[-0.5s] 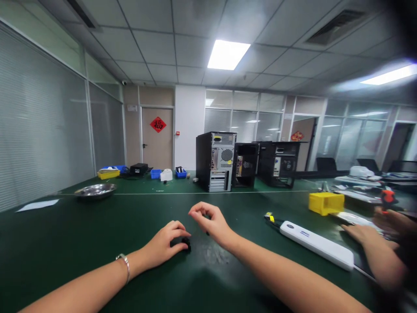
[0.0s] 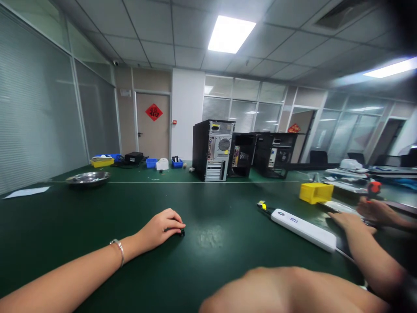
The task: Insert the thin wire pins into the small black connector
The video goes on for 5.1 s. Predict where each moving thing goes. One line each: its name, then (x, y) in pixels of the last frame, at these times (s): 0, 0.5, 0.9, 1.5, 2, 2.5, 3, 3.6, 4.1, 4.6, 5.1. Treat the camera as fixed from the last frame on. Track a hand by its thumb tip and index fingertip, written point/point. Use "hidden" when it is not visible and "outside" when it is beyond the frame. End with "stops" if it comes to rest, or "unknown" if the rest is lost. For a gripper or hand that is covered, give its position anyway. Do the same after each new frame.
small black connector: (182, 231) (180, 230) (178, 228) (178, 229) (177, 228) (173, 222) (171, 216) (175, 216) (174, 217) stops
small screwdriver with dark green handle: (195, 207) (192, 212) (193, 218) (190, 226) (190, 223) (191, 219) (191, 214) (189, 215) (187, 218) stops

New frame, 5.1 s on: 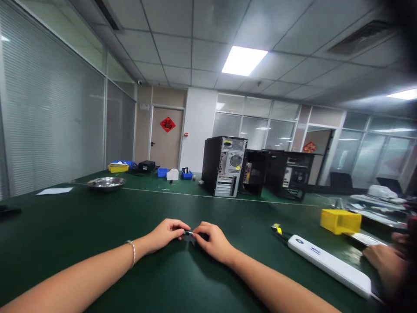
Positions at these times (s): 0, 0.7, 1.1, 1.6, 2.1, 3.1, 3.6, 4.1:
small black connector: (185, 232) (184, 232) (184, 231) (184, 231) (183, 231) (183, 231) (182, 225) (181, 223)
left hand: (186, 233)/(191, 231) (186, 233)/(190, 229) (187, 234)/(189, 229) (187, 235)/(190, 231) (187, 237)/(189, 231) (188, 238)/(188, 226) (186, 227)/(182, 220) (185, 222)/(186, 215)

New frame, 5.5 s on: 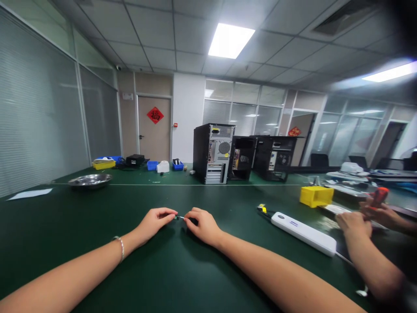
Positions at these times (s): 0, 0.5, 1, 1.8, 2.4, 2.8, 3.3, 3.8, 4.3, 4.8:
left hand: (176, 216)/(178, 214) (176, 221)/(180, 217) (175, 216)/(176, 212) (175, 215)/(171, 210) (176, 216)/(179, 212) (175, 216)/(180, 210) (177, 220)/(181, 215) (176, 223)/(181, 218) (176, 224)/(182, 219) (177, 221)/(182, 216)

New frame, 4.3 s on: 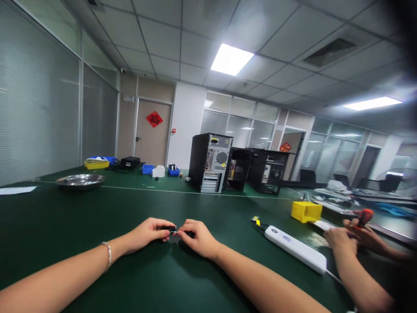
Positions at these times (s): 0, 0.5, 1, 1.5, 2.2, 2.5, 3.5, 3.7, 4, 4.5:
small black connector: (171, 230) (171, 226) (170, 227) (171, 230) (170, 224) (165, 222) (171, 224) (171, 226) (173, 230) (169, 227)
left hand: (172, 234)/(178, 229) (173, 230)/(178, 225) (173, 233)/(176, 225) (173, 234)/(177, 227) (173, 227)/(171, 222) (171, 226)/(167, 220) (173, 227)/(178, 218) (172, 228)/(177, 223) (173, 232)/(179, 227) (172, 225)/(173, 225)
right hand: (179, 233)/(176, 238) (179, 231)/(177, 236) (179, 231)/(178, 236) (179, 232)/(177, 237) (182, 226)/(179, 231) (183, 225)/(180, 229) (180, 231)/(175, 224) (180, 234)/(176, 229) (180, 235)/(177, 235) (181, 227)/(179, 227)

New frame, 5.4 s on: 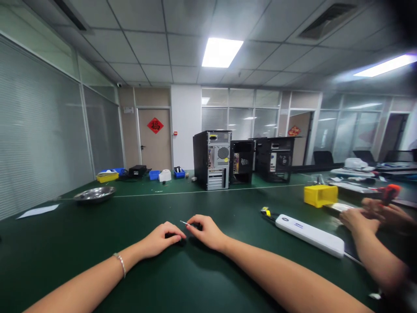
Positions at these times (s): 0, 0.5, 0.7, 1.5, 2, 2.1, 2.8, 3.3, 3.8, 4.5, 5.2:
small black connector: (181, 239) (180, 239) (181, 238) (180, 236) (180, 235) (181, 235) (182, 232) (183, 231) (181, 230) (181, 233) (181, 229)
small screwdriver with dark green handle: (192, 225) (192, 226) (192, 224) (191, 231) (190, 231) (191, 231) (191, 225) (188, 225) (188, 226) (187, 227) (186, 234)
left hand: (183, 237)/(187, 239) (181, 233)/(186, 237) (183, 237)/(184, 232) (183, 242)/(179, 237) (184, 245)/(183, 235) (183, 244)/(183, 234) (182, 241)/(185, 226) (184, 236)/(184, 230) (181, 235)/(183, 232) (181, 238)/(182, 235) (180, 235)/(181, 224)
right hand: (188, 227)/(186, 227) (188, 227)/(186, 228) (188, 226)/(186, 228) (187, 237)/(186, 236) (185, 240)/(185, 236) (185, 239)/(185, 235) (183, 231)/(184, 228) (184, 234)/(184, 228) (185, 234)/(183, 228) (186, 237)/(184, 229) (184, 237)/(180, 228)

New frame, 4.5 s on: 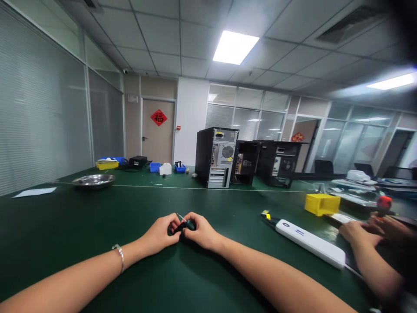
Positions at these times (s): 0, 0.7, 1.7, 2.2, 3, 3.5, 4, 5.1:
small black connector: (180, 228) (180, 224) (178, 220) (182, 225) (180, 225) (180, 225) (181, 225) (180, 219)
small screwdriver with dark green handle: (187, 223) (185, 229) (188, 225) (190, 224) (193, 217) (210, 205) (203, 210) (193, 222)
left hand: (180, 234)/(181, 230) (180, 231)/(181, 219) (182, 225)/(177, 219) (183, 227)/(179, 222) (183, 230)/(180, 225) (183, 229)/(180, 224) (184, 229)/(182, 222) (180, 220)/(185, 214)
right hand: (185, 233)/(183, 225) (184, 233)/(180, 223) (186, 229)/(182, 221) (182, 229)/(180, 222) (188, 219)/(188, 215) (206, 203)/(208, 213) (197, 208)/(201, 217) (189, 220)/(191, 228)

